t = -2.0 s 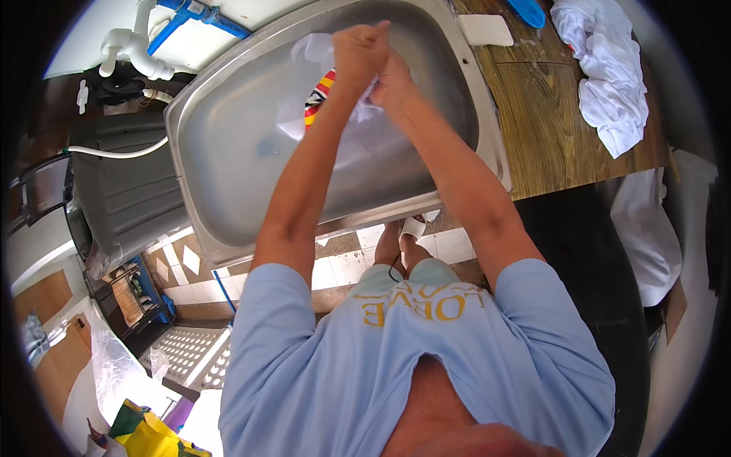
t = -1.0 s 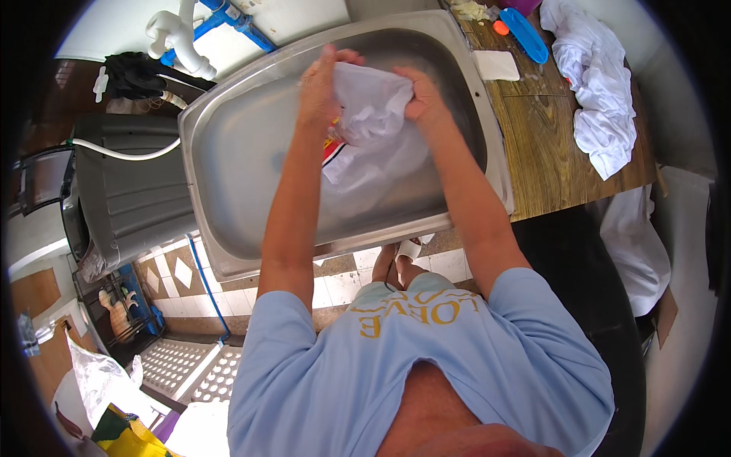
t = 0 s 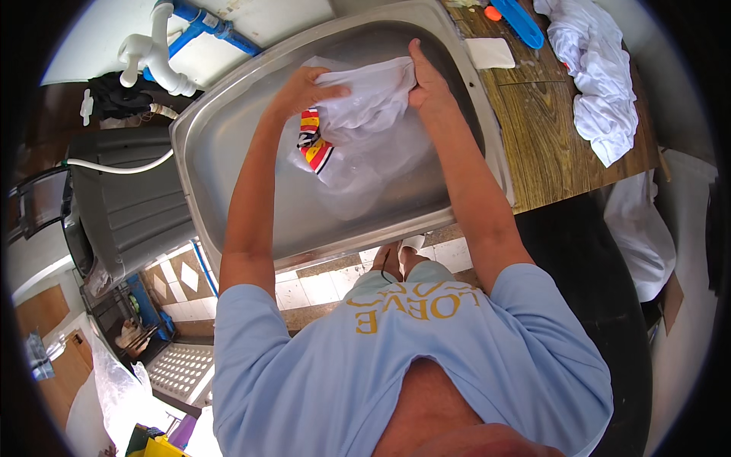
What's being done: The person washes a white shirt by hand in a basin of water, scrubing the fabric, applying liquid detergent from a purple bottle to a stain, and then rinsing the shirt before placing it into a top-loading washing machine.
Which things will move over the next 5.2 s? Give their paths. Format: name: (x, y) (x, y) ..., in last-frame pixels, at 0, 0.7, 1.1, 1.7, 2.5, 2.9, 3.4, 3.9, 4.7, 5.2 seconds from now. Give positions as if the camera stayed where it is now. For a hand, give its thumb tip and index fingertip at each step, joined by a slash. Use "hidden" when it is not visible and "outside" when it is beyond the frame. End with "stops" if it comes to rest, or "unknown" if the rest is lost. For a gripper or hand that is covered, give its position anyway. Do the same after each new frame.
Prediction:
white T-shirt with colorful logo: (356, 128) (353, 123) (339, 128) (359, 128) (364, 120) (338, 113) (356, 137) (330, 122) (313, 137) (327, 135)
left hand: (343, 79)/(336, 83) (390, 62)/(402, 67) (384, 56)/(376, 70) (318, 101)/(306, 106) (298, 114)/(297, 114) (234, 117)/(253, 106) (326, 110)/(311, 103) (244, 114)/(249, 100) unknown
right hand: (410, 37)/(392, 53) (390, 57)/(378, 61) (373, 59)/(356, 63) (414, 115)/(413, 88) outside outside (353, 92)/(342, 79) outside unknown

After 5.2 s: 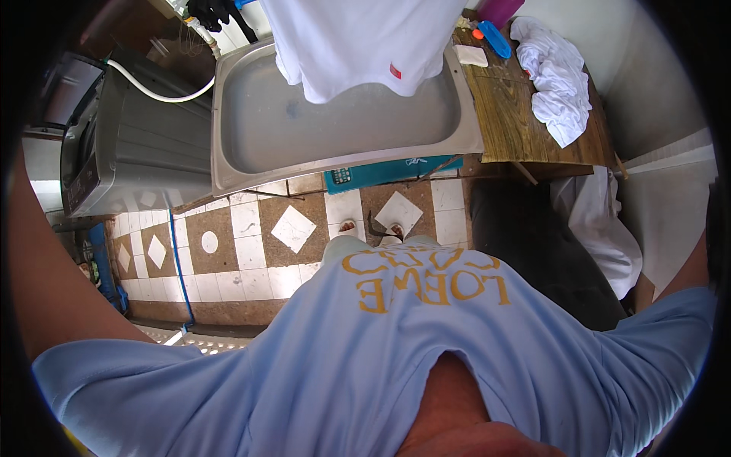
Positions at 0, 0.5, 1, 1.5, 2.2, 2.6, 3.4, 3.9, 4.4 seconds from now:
white T-shirt with colorful logo: (372, 49) (385, 45) (363, 97) (364, 82) (371, 71) (365, 103) (350, 99) (361, 82) (364, 90)

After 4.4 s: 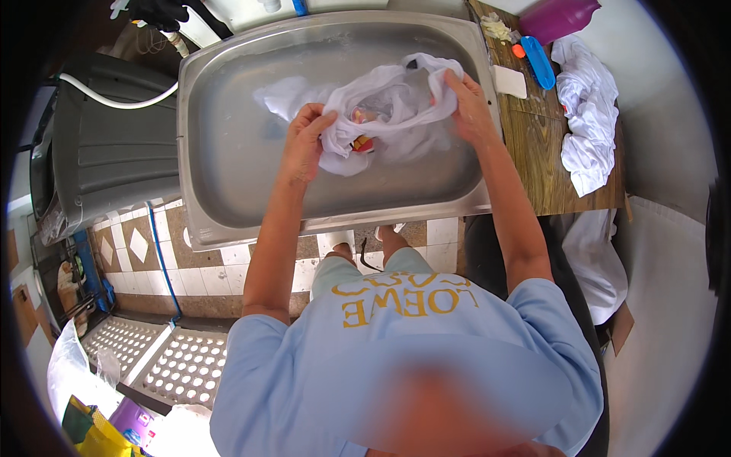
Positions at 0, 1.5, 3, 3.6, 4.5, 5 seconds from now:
white T-shirt with colorful logo: (371, 114) (373, 131) (402, 86) (384, 109) (385, 100) (393, 102)
left hand: (334, 112)/(332, 110) (392, 119)/(392, 94) (371, 120)/(354, 77) (353, 93)/(328, 74) (283, 82)/(300, 84) (300, 93)/(298, 88)
right hand: (449, 72)/(437, 71) (462, 110)/(457, 97) (401, 18)/(386, 12) (380, 75)/(390, 55) (432, 49)/(429, 36) (443, 41)/(443, 26)

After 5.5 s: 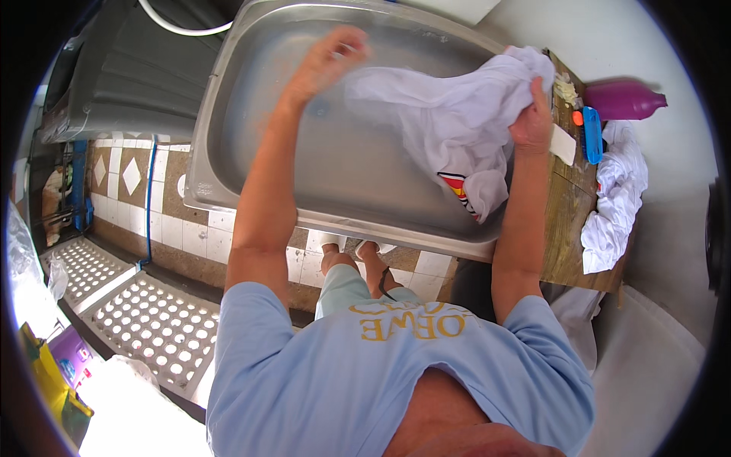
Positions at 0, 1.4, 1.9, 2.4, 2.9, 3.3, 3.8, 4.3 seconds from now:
white T-shirt with colorful logo: (463, 120) (443, 122) (465, 112) (472, 100) (453, 128) (513, 133) (448, 115) (418, 134)
left hand: (366, 57)/(363, 39) (420, 43)/(409, 42) (474, 46)/(454, 48) (405, 8)/(408, 16) (472, 71)/(485, 64) (416, 65)/(427, 63) (461, 46)/(468, 26) (412, 105)/(414, 81)
right hand: (538, 75)/(518, 56) (499, 80)/(477, 82) (551, 24)/(537, 45) (588, 71)/(576, 78) (496, 102)/(488, 80) (683, 125)/(658, 96) (502, 133)/(494, 119) (448, 103)/(449, 104)

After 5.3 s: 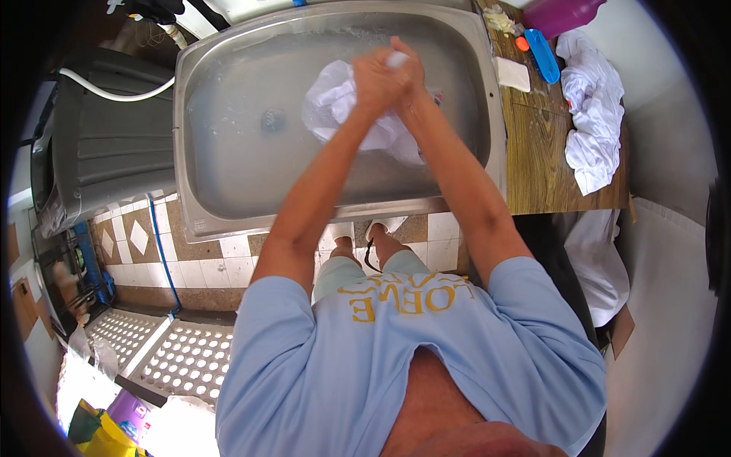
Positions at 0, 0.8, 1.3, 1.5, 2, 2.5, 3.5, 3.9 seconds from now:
white T-shirt with colorful logo: (363, 112) (371, 91) (370, 85) (366, 82) (375, 85) (379, 73) (337, 90) (338, 91)
left hand: (397, 53)/(388, 62) (337, 48)/(329, 32) (318, 83)/(301, 64) (313, 79)/(288, 66) (307, 78)/(290, 65) (320, 59)/(331, 52) (199, 64)/(207, 49) (194, 62)/(201, 48)
right hand: (394, 39)/(378, 47) (452, 65)/(446, 59) (443, 84)/(448, 76) (438, 90)/(452, 89) (452, 76)/(457, 59) (443, 49)/(438, 8) (456, 56)/(433, 59) (467, 67)/(451, 44)

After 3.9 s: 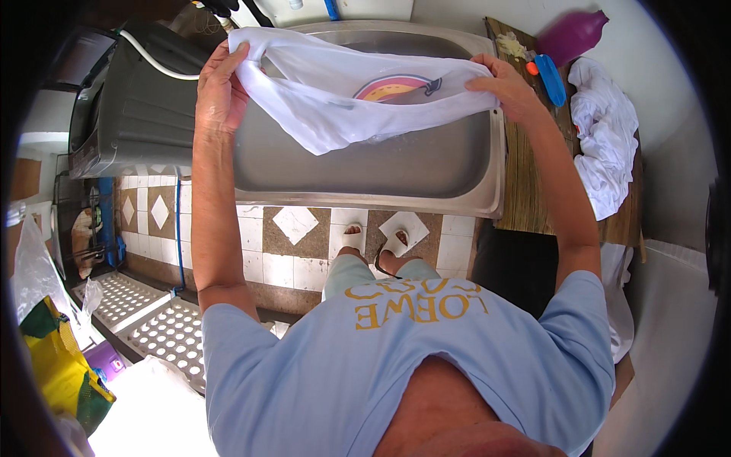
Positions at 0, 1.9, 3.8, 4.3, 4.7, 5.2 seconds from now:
white T-shirt with colorful logo: (354, 89) (331, 54) (454, 65) (410, 74) (371, 66) (406, 108)

